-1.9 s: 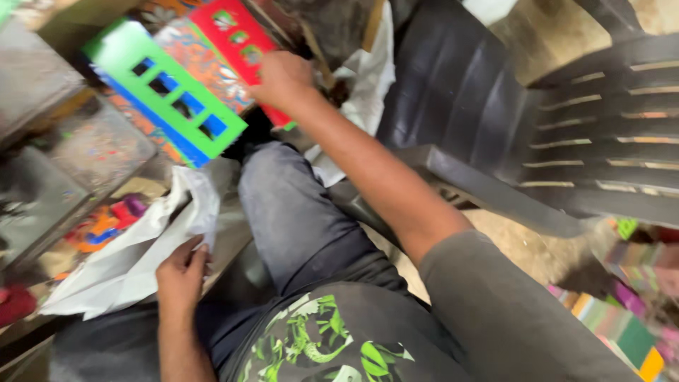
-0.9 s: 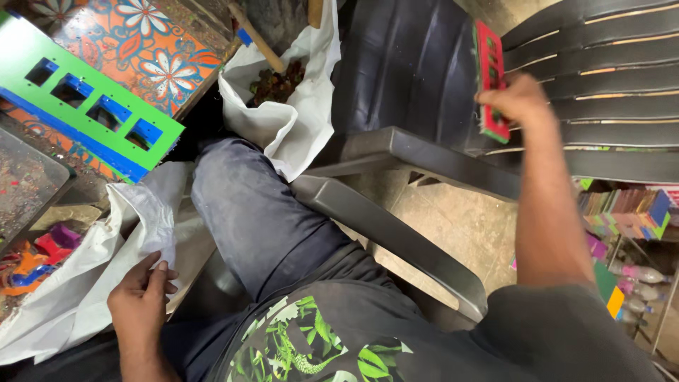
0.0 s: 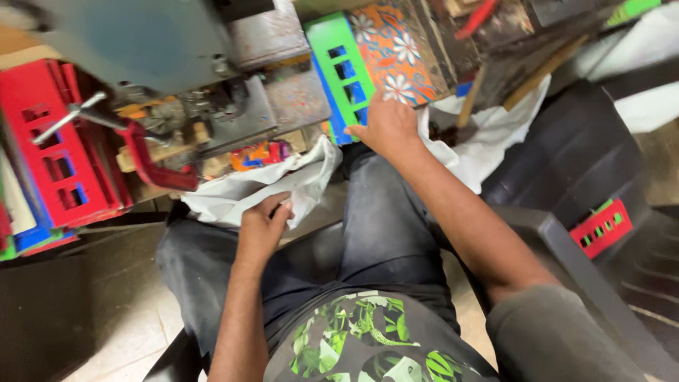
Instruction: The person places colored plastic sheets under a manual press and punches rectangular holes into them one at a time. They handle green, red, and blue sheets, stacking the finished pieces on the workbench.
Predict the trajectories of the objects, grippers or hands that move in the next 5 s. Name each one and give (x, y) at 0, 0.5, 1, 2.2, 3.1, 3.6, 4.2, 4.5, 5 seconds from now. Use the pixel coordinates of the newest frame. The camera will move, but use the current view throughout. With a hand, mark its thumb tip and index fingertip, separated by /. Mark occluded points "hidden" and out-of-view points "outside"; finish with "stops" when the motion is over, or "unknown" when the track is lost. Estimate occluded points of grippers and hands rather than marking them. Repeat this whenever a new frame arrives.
green punched plastic sheet: (343, 69) (395, 113) (332, 118) (316, 80) (277, 90) stops
left hand: (289, 206)/(289, 195) (311, 170)/(321, 155) (279, 151)/(292, 155) (291, 153)/(267, 120) (259, 167)/(230, 131) stops
right hand: (347, 129)/(382, 92) (444, 183)/(448, 156) (401, 140)/(399, 116) (376, 91)/(379, 69) (345, 98)/(349, 78) (343, 98)/(349, 79) (343, 100)/(347, 78) (344, 106)/(340, 79) (346, 107)/(342, 84)

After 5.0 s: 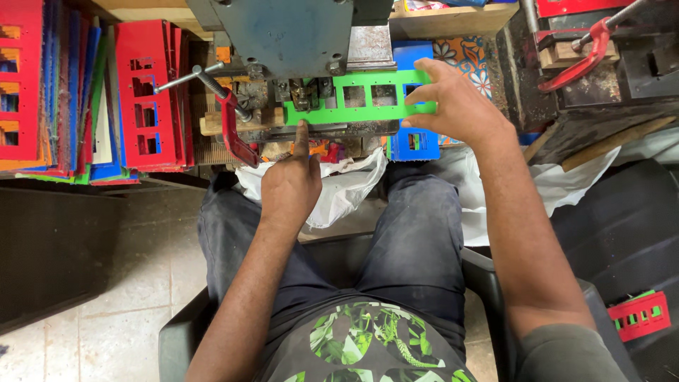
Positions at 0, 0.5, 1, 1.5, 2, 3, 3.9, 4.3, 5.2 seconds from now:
green punched plastic sheet: (361, 97) (361, 95) (372, 101) (476, 90) (477, 83) stops
blue punched plastic sheet: (414, 93) (414, 93) (414, 93) (414, 93) (414, 93) (436, 95) (396, 112) (401, 97) (360, 98)
white woven sack: (329, 191) (329, 191) (329, 191) (315, 194) (340, 209) stops
left hand: (312, 160)/(297, 123) (310, 160)/(297, 124) (319, 172)/(311, 147) (346, 250)/(338, 244) (327, 173)/(316, 143) (338, 171)/(330, 140) (358, 152)/(342, 116) (358, 148)/(343, 109) (330, 158)/(319, 118)
right hand: (409, 127)/(411, 104) (411, 126)/(410, 105) (432, 135)/(434, 116) (479, 136)/(500, 127) (394, 164)/(435, 131) (446, 150)/(452, 137) (453, 141)/(446, 120) (449, 129)/(454, 107) (412, 121)/(418, 101)

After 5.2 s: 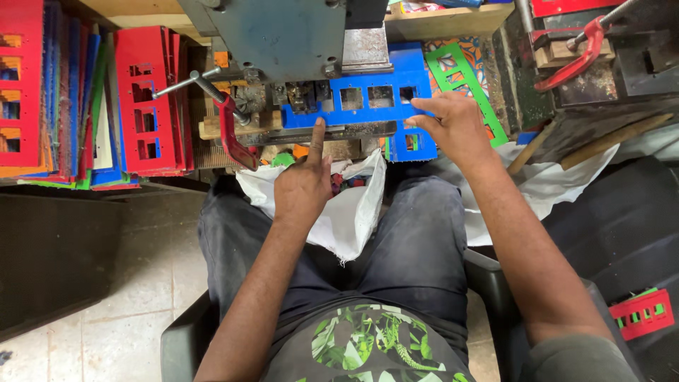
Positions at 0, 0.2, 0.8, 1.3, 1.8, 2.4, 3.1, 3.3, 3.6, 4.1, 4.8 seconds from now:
blue punched plastic sheet: (356, 100) (358, 99) (358, 100) (357, 101) (360, 102) (472, 93) (466, 95) stops
blue punched plastic sheet: (410, 66) (410, 66) (410, 66) (410, 66) (410, 66) (410, 66) (435, 100) (435, 110) (454, 115) (418, 128) (388, 101)
left hand: (329, 160)/(317, 120) (328, 160)/(317, 120) (330, 159)/(316, 119) (332, 160)/(317, 118) (335, 159)/(321, 120) (353, 202)/(357, 176) (359, 193)/(357, 172) (372, 185)/(368, 168) (389, 168)/(388, 157) (349, 130)/(363, 137) (335, 162)/(320, 123)
right hand: (410, 122)/(415, 102) (409, 122)/(415, 102) (403, 128)/(407, 103) (405, 128)/(403, 91) (409, 132)/(402, 82) (474, 138)/(511, 100) (450, 151)/(473, 128) (449, 165)/(470, 139) (489, 188)/(506, 159) (475, 159)/(484, 135) (438, 123)/(451, 94)

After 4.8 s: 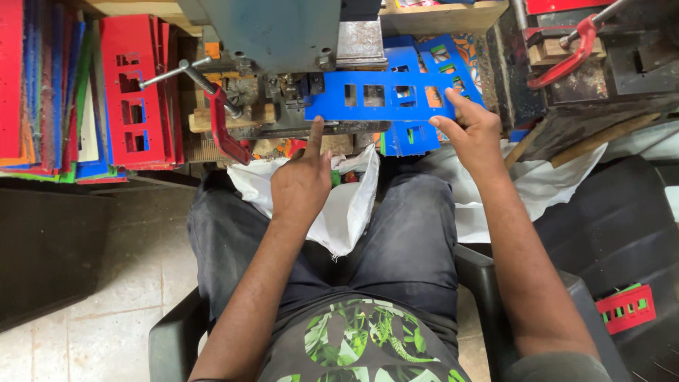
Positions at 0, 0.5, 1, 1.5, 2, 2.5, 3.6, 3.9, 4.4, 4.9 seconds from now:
blue punched plastic sheet: (382, 97) (351, 95) (352, 95) (353, 95) (350, 95) (349, 96) (475, 96) (461, 84) stops
blue punched plastic sheet: (403, 66) (403, 66) (403, 66) (403, 66) (403, 66) (403, 66) (403, 66) (403, 66) (425, 98) (410, 182)
left hand: (328, 157)/(313, 118) (310, 155)/(287, 121) (309, 153)/(286, 119) (306, 154)/(287, 119) (307, 153)/(288, 119) (307, 154)/(288, 119) (328, 183)/(325, 163) (328, 192)/(325, 175) (352, 189)/(346, 172) (336, 152)/(349, 154)
right hand: (431, 119)/(445, 90) (405, 115)/(419, 86) (404, 115)/(418, 85) (405, 114)/(418, 84) (414, 82)/(409, 82) (415, 83)/(410, 85) (514, 139)/(503, 141) (428, 149)/(459, 133) (438, 154)/(458, 131) (484, 225)/(478, 197)

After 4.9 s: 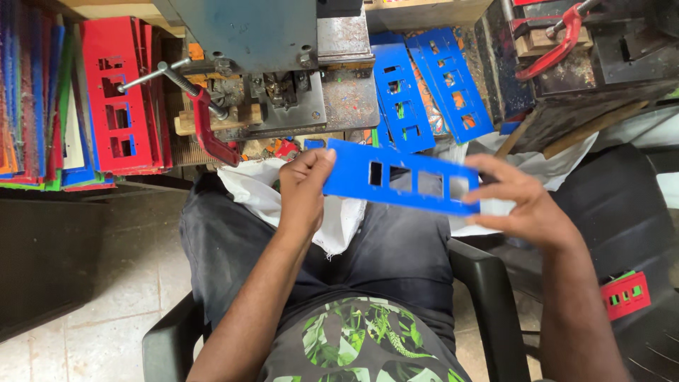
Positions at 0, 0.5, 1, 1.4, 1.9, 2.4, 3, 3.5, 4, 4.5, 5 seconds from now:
blue punched plastic sheet: (401, 178) (390, 103) (373, 89) (337, 92) (337, 92) (336, 92) (333, 93) (331, 94) (329, 95) (405, 104) (444, 82)
left hand: (326, 150)/(340, 152) (325, 146)/(311, 126) (320, 153)/(304, 110) (296, 158)/(270, 116) (290, 159)/(269, 116) (289, 160)/(268, 116) (289, 159)/(269, 115) (291, 156)/(270, 116) (289, 156)/(270, 116) (298, 169)/(286, 131) (318, 195)/(314, 171)
right hand: (477, 219)/(470, 191) (446, 124)/(449, 104) (424, 108)/(441, 77) (394, 110)/(411, 80) (393, 111)/(411, 79) (393, 110)/(410, 80) (401, 98)/(413, 72) (407, 87)/(399, 80) (407, 88)/(399, 80) (475, 119)/(468, 115) (436, 136)/(460, 130)

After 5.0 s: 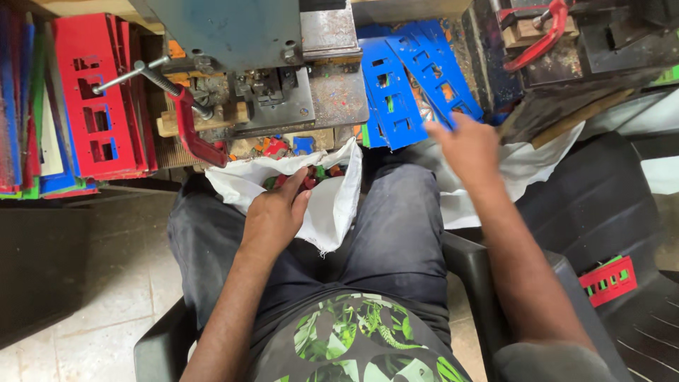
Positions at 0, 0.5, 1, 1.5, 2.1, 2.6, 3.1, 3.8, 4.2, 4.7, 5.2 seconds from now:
blue punched plastic sheet: (433, 76) (418, 73) stops
blue punched plastic sheet: (389, 93) (415, 64) (350, 115) (355, 101) (348, 90) (308, 93) stops
left hand: (310, 193)/(304, 168) (320, 195)/(316, 172) (323, 176)/(312, 134) (324, 156)/(312, 107) (323, 155)/(309, 105) (289, 155)/(274, 112) stops
right hand: (426, 129)/(450, 122) (434, 110)/(444, 100) (424, 169)/(428, 118) (426, 124)/(422, 97) (419, 102)/(437, 65) (384, 105)/(403, 68) (384, 105)/(401, 67) (383, 107)/(402, 67) (376, 117)/(373, 66) (375, 117)/(359, 56) (377, 115)/(361, 64)

